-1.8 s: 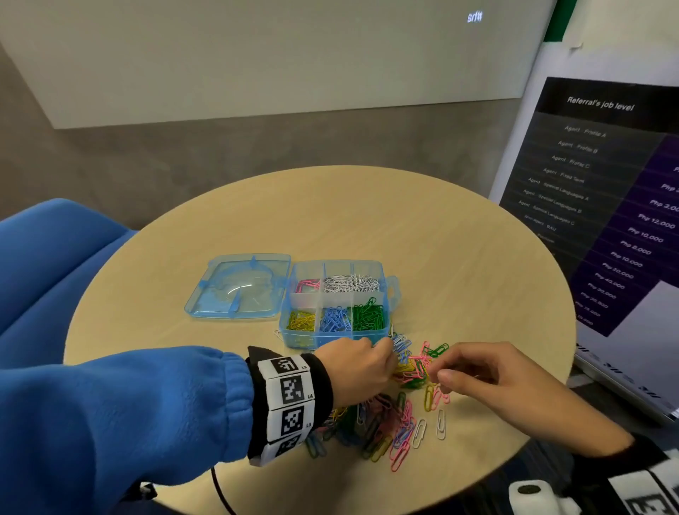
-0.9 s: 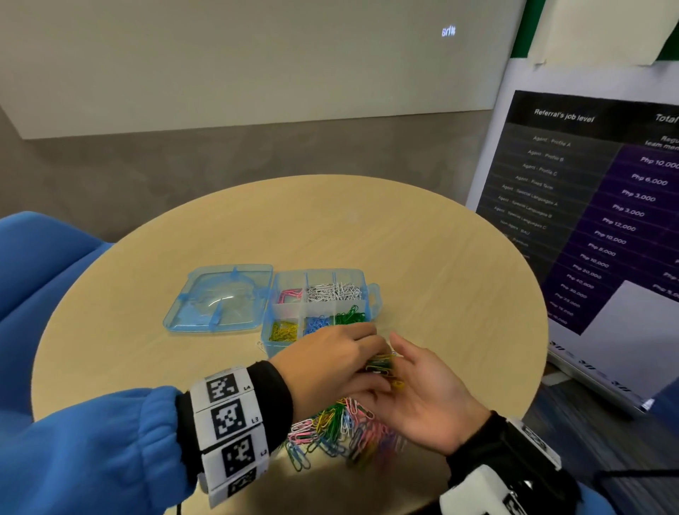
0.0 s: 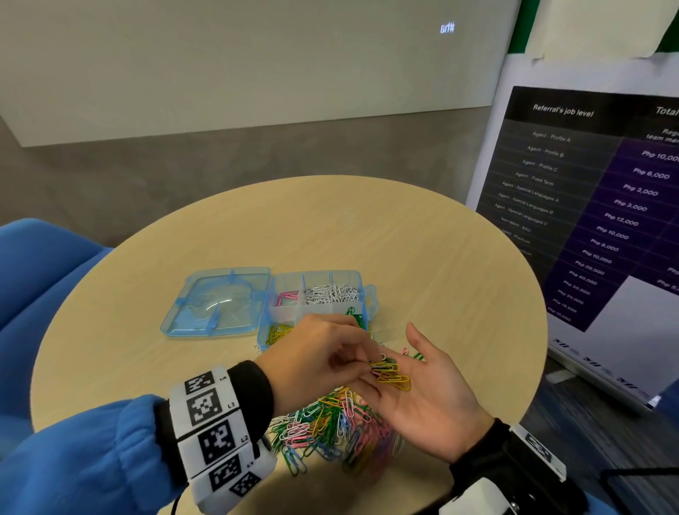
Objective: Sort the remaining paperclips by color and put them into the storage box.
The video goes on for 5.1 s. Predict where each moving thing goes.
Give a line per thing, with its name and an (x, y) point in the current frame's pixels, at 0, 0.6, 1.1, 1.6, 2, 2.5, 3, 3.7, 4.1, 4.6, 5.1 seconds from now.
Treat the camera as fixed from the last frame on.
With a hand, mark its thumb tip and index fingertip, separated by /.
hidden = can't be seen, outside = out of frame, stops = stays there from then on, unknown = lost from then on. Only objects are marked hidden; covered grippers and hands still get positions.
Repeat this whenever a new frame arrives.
small bunch of green, yellow and white paperclips: (388, 372) (396, 366) (389, 366) (401, 382) (390, 376) (378, 371) (387, 365) (377, 363) (378, 364) (389, 363) (391, 356)
pinch of yellow paperclips: hidden (406, 376) (398, 375) (391, 360) (386, 347) (378, 330) (276, 321) hidden hidden hidden hidden
left hand: (369, 365)/(382, 359) (327, 312)/(329, 319) (352, 332)/(350, 327) (408, 387)/(395, 381) (393, 368)/(395, 375) (388, 330)/(386, 331) (269, 313)/(282, 310) (378, 373)/(379, 347) (359, 348)/(357, 351) (341, 273)/(343, 272) (384, 353)/(381, 347)
right hand: (403, 323)/(345, 345) (414, 323)/(360, 339) (422, 315)/(358, 337) (423, 320)/(365, 336) (414, 326)/(370, 346) (408, 325)/(351, 341) (415, 324)/(359, 335) (416, 316)/(349, 340) (416, 319)/(351, 339) (419, 320)/(361, 336) (431, 313)/(359, 333)

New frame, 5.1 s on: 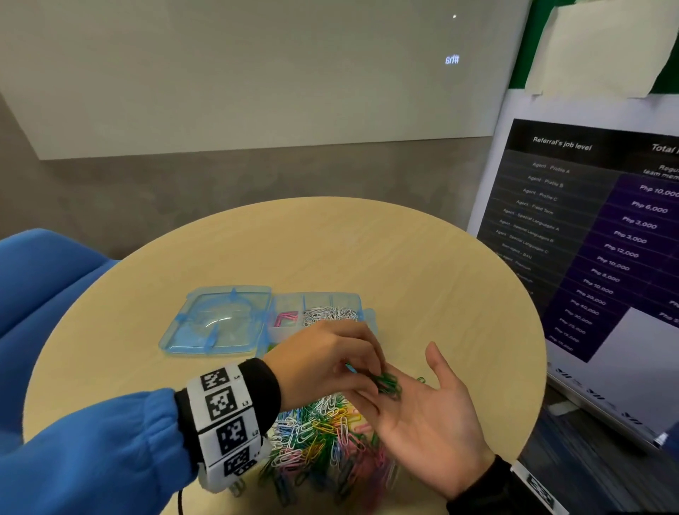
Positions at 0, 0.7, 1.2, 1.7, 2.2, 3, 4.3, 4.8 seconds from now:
small bunch of green, yellow and white paperclips: (387, 383) (368, 388) (366, 316) hidden hidden hidden hidden hidden
bunch of mostly yellow and pink paperclips: hidden hidden hidden hidden (379, 402) (351, 368) (266, 380) (253, 376)
left hand: (380, 381)/(377, 374) (352, 365)/(368, 367) (289, 276)/(295, 281) (286, 325)/(297, 310) (331, 501)/(344, 489) (311, 372)/(324, 400) (269, 348)/(300, 346) (249, 340)/(298, 348)
right hand: (428, 341)/(356, 359) (399, 343)/(338, 361) (392, 277)/(357, 294) (378, 327)/(371, 329) (361, 428)/(359, 377) (347, 376)/(350, 370) (283, 357)/(289, 354) (281, 295)/(280, 293)

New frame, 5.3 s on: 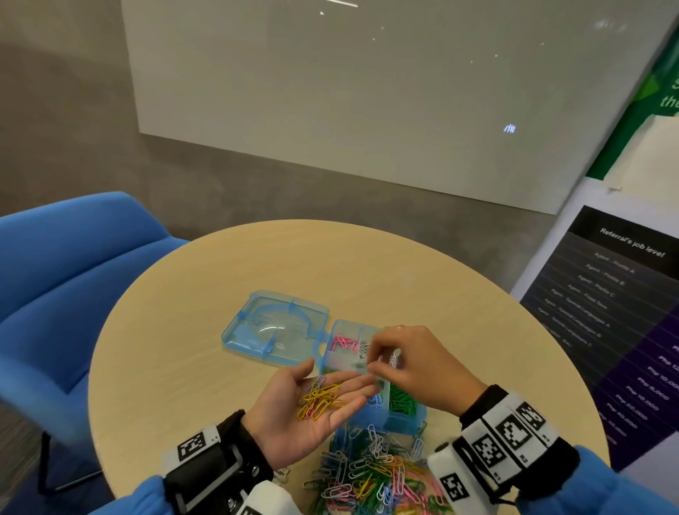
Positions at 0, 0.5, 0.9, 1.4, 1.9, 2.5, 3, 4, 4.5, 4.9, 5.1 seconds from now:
bunch of mostly yellow and pink paperclips: (317, 399) (325, 401) (321, 412) (317, 407) (284, 378) (299, 384) (293, 373) (291, 384) (316, 406) (310, 345) hidden
left hand: (319, 358)/(366, 381) (328, 361)/(367, 368) (336, 367)/(363, 374) (320, 362)/(363, 368) (267, 338)/(316, 344) (283, 331)/(343, 353) (263, 325)/(324, 345) (277, 339)/(325, 362) (307, 342)/(369, 367) (305, 295)/(334, 302) (346, 288)/(351, 295)
right hand: (369, 364)/(373, 369) (337, 405)/(325, 390) (327, 398)/(325, 397) (334, 373)/(330, 375) (340, 344)/(334, 345) (323, 360)/(324, 362) (311, 362)/(314, 354) (346, 323)/(341, 317) (321, 385)/(320, 384) (374, 364)/(366, 361) (397, 372)/(392, 376)

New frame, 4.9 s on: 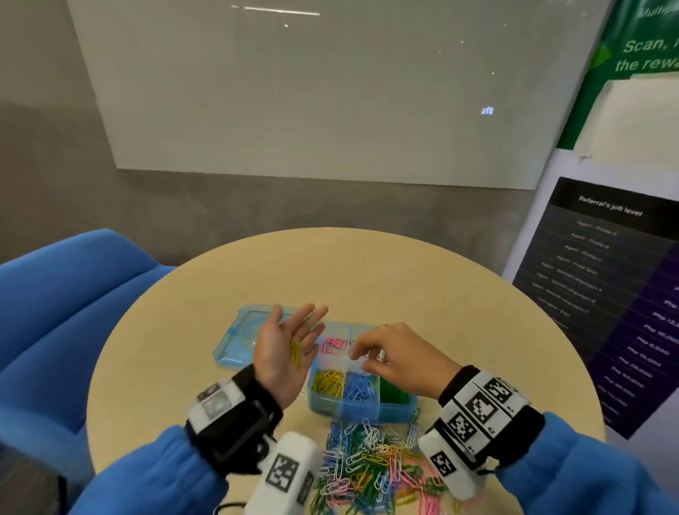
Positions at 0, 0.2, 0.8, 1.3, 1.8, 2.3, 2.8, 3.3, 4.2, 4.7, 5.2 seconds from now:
bunch of blue, yellow, white and green paperclips: hidden hidden (356, 454) (344, 457) (369, 389) (330, 409) (325, 417) (327, 403) (336, 419) (332, 419) (339, 417)
left hand: (284, 303)/(316, 306) (322, 291)/(331, 297) (346, 447)/(322, 446) outside (305, 381)/(325, 411) (333, 386)/(371, 380) (336, 379)/(361, 375) (325, 370)/(364, 369) (321, 376)/(368, 398) (309, 363)/(366, 382) (308, 369)/(371, 400)
right hand: (360, 360)/(353, 359) (380, 364)/(377, 369) (388, 479)/(365, 432) (346, 461)/(329, 454) (349, 408)/(345, 406) (347, 412)/(334, 393) (335, 416)/(334, 414) (333, 378)/(328, 372) (364, 346)/(359, 350) (329, 402)/(326, 397) (362, 356)/(357, 353)

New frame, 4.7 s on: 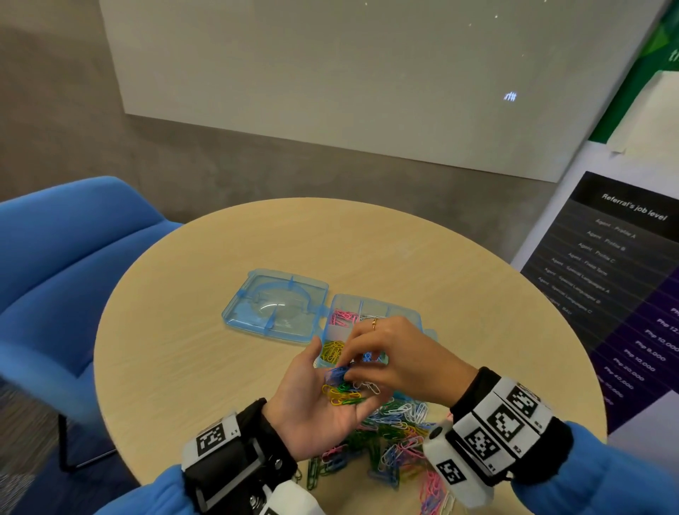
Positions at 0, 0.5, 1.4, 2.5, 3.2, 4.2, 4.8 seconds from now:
left hand: (324, 332)/(384, 357) (321, 339)/(382, 375) (323, 335)/(383, 370) (316, 329)/(371, 359) (315, 324)/(368, 343) (315, 331)/(384, 356) (324, 330)/(384, 362)
right hand: (343, 372)/(339, 367) (377, 331)/(371, 328) (360, 374)/(349, 361) (376, 303)/(375, 306) (329, 369)/(331, 366) (348, 391)/(350, 393) (346, 383)/(345, 383)

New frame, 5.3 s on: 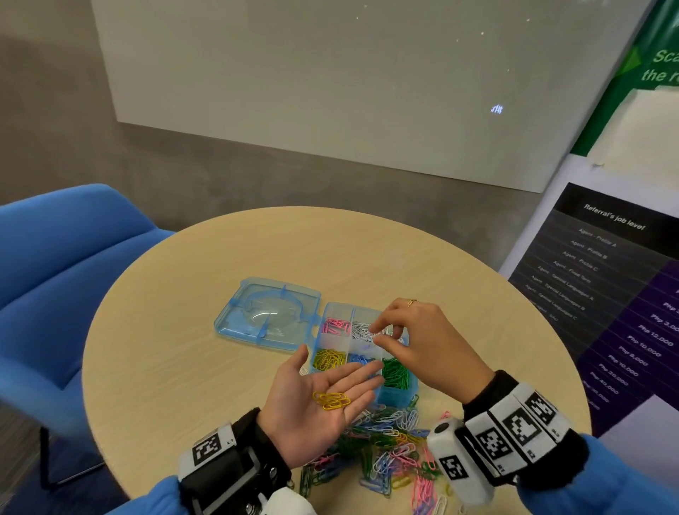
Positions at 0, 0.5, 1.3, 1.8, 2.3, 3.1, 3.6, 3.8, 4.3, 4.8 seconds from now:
bunch of blue, yellow, white and green paperclips: (332, 400) (324, 386) hidden hidden hidden hidden hidden hidden hidden hidden
bunch of mostly green, pink and blue paperclips: hidden hidden (345, 447) hidden hidden (426, 450) (425, 445) (427, 444) (431, 446) (436, 439)
blue paperclip: hidden hidden hidden hidden hidden hidden hidden hidden (409, 406) (373, 342)
left hand: (307, 341)/(363, 372) (301, 337)/(366, 357) (362, 396)/(351, 381) (375, 443)/(358, 416) (358, 407)/(350, 403) (439, 466)/(428, 418) (403, 431)/(419, 401) (405, 420)/(415, 404) (408, 415)/(410, 399) (373, 348)/(370, 333)
right hand: (370, 335)/(366, 334) (325, 385)/(320, 383) (450, 419)/(440, 412) (475, 458)/(459, 450) (438, 424)/(405, 451) (406, 401)/(391, 413) (437, 393)/(379, 404) (428, 398)/(384, 407) (418, 403)/(392, 409) (427, 401)/(386, 401)

